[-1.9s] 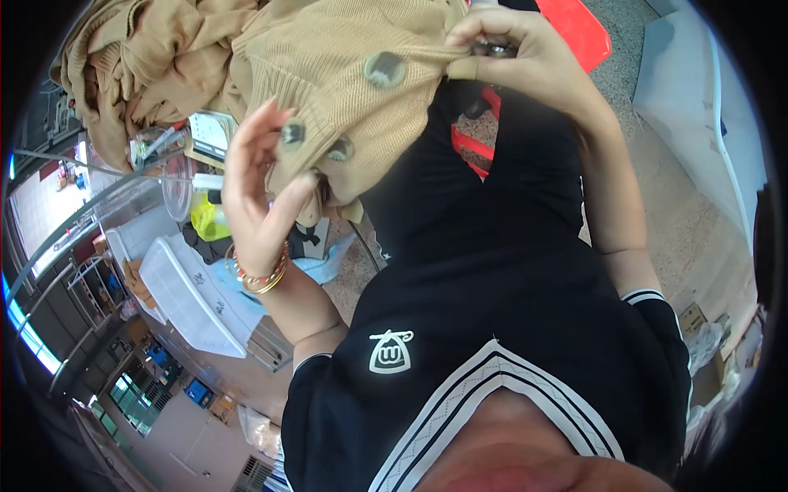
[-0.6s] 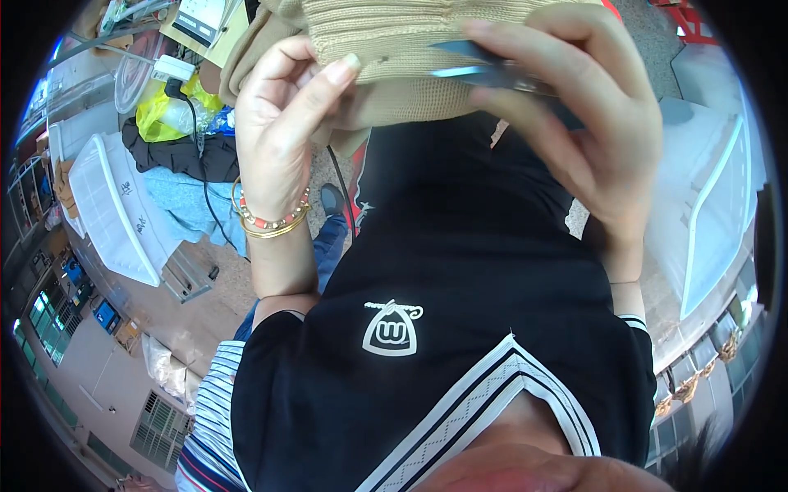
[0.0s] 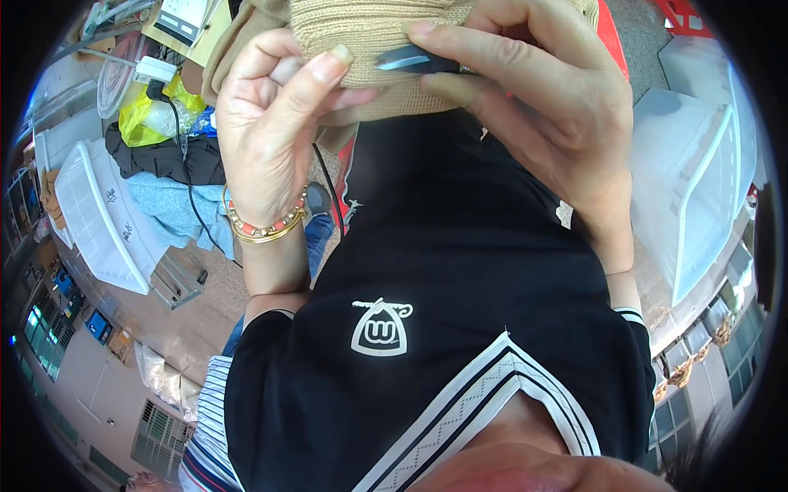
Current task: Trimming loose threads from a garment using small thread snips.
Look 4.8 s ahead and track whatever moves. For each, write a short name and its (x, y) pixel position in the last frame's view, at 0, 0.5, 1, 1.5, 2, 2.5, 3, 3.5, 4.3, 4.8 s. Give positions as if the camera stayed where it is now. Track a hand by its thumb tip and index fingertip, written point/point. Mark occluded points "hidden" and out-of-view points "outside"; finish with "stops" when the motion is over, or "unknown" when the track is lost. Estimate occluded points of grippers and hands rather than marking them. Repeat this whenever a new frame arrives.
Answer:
tan knit cardigan with buttons: (369, 55) (369, 51) (396, 39) (396, 43) (393, 51) (386, 57) (418, 21) (413, 15) (390, 20) (395, 25)
small metal thread snips: (425, 63) (417, 59) (528, 33) (454, 57) (443, 54) (434, 56) (675, 85) (546, 36) (479, 22) (492, 29)
left hand: (315, 58)/(315, 33) (311, 54)/(306, 33) (258, 24)/(238, 17) (374, 52)/(369, 33) (377, 50)/(374, 34) (370, 49)/(374, 28) outside (306, 35)/outside (409, 55)/(389, 7) (409, 49)/(387, 13)
right hand: (452, 101)/(440, 30) (451, 80)/(436, 28) (525, 58)/(527, 4) (494, 86)/(488, 38) (478, 35)/(509, 38) (495, 50)/(499, 9) (597, 48)/outside (536, 66)/outside (504, 58)/outside (511, 63)/(505, 6)

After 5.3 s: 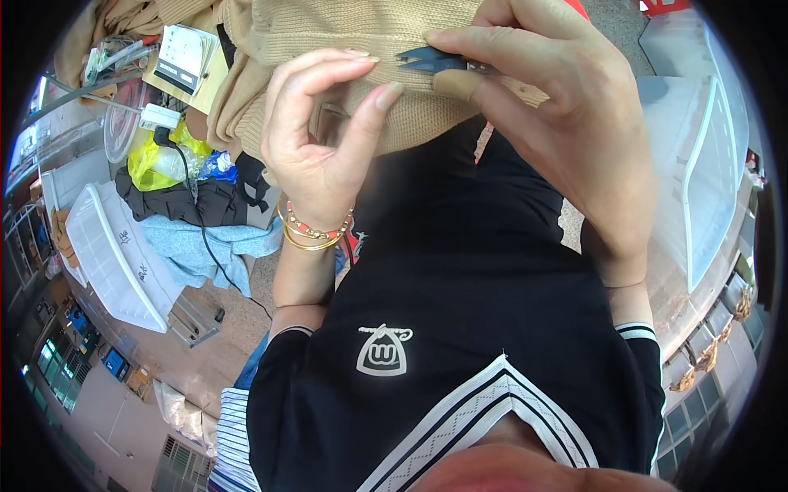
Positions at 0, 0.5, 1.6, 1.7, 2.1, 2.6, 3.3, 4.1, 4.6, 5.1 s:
tan knit cardigan with buttons: (369, 68) (347, 79) (380, 85) (377, 77) (368, 61) (376, 58) (374, 54) (387, 43) (341, 39) outside
small metal thread snips: (443, 61) (439, 64) (451, 45) (565, 35) (537, 47) (502, 63) (499, 64) (634, 85) (509, 61) (530, 7)
right hand: (473, 79)/(458, 36) (459, 87)/(451, 45) (479, 70)/(476, 24) (515, 49)/outside (520, 76)/(524, 14) (515, 88)/(513, 44) (515, 80)/(515, 48) (582, 59)/(598, 16) (503, 85)/(510, 30) (497, 0)/(491, 8)

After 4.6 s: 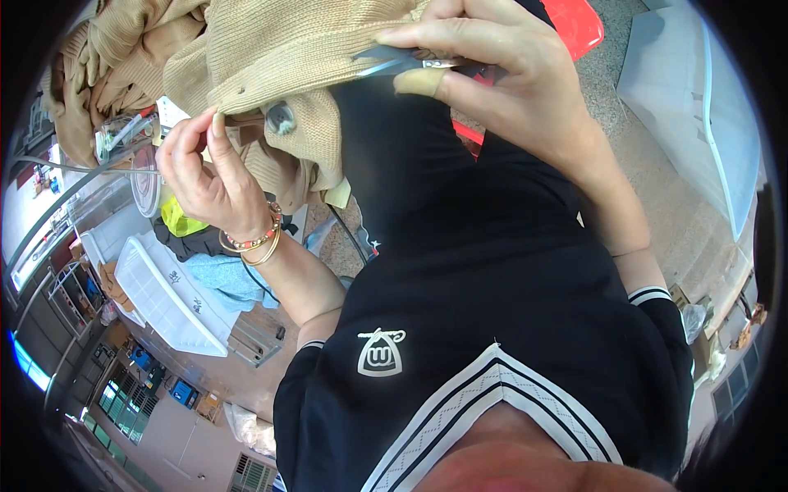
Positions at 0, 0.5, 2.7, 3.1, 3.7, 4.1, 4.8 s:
tan knit cardigan with buttons: (295, 80) (306, 32) (311, 53) (311, 53) (311, 53) (357, 71) (363, 74)
small metal thread snips: (412, 61) outside (587, 60) (567, 62) (601, 73) (519, 16) outside
left hand: (217, 116)/(208, 113) (196, 72)/(198, 38) unknown
right hand: (418, 86)/(398, 30) outside (555, 53)/(543, 41) (543, 61)/(533, 55) (554, 65)/(544, 53) (463, 28)/outside (396, 30)/outside

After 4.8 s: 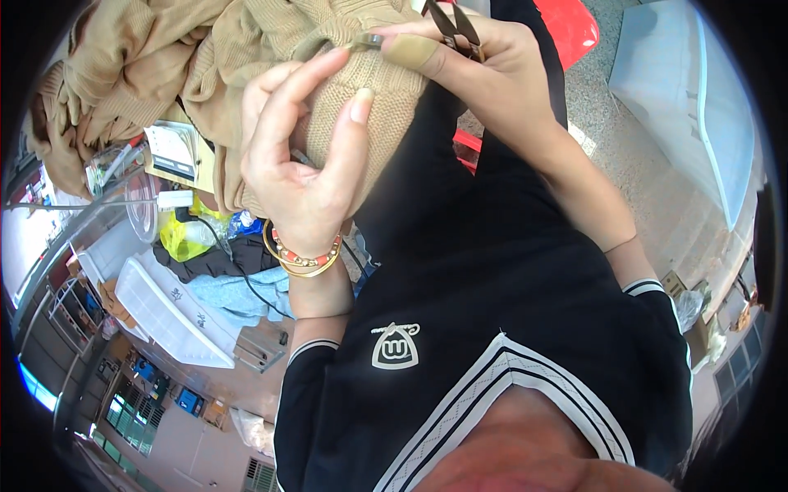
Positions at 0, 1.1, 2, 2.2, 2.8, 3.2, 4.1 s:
tan knit cardigan with buttons: (357, 98) (374, 105) (363, 108) (365, 108) (372, 113) (373, 121) (365, 111)
small metal thread snips: (458, 34) (501, 38) (498, 48) (491, 42) (533, 71) (455, 94) (448, 48)
left hand: (364, 100)/(343, 53) (373, 82)/(367, 47) (360, 64)/(354, 61) (352, 52)/(346, 49) (359, 43)/(362, 34) (349, 43)/(356, 30) (353, 35)/(348, 30)
right hand: (396, 77)/(380, 40) (444, 42)/(405, 30) (426, 53)/(386, 38) (422, 49)/(385, 36) (476, 108)/(482, 5) (443, 114)/(442, 56) (455, 72)/(440, 18)

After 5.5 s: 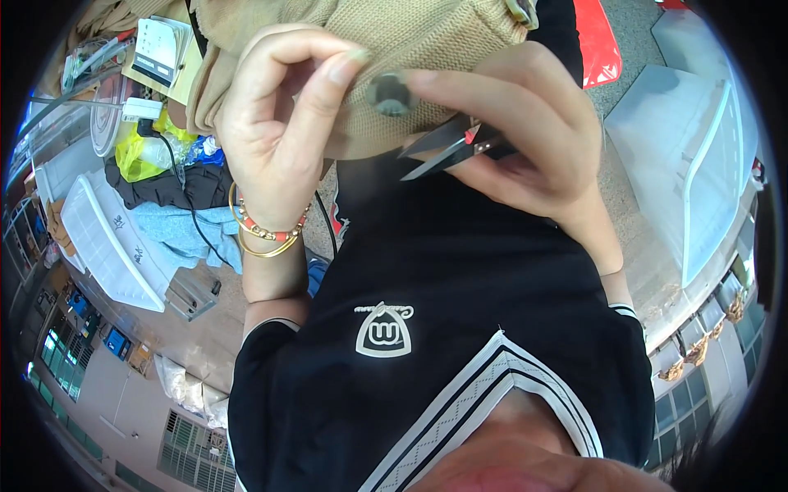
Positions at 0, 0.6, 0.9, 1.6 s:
tan knit cardigan with buttons: (394, 68) (460, 42) (457, 39) (449, 50)
small metal thread snips: (456, 148) (572, 22) (553, 27) (539, 27)
left hand: (352, 65)/(353, 51) outside outside outside
right hand: (439, 136)/(427, 72) (515, 41)/(487, 16) (508, 21)/outside (477, 24)/outside

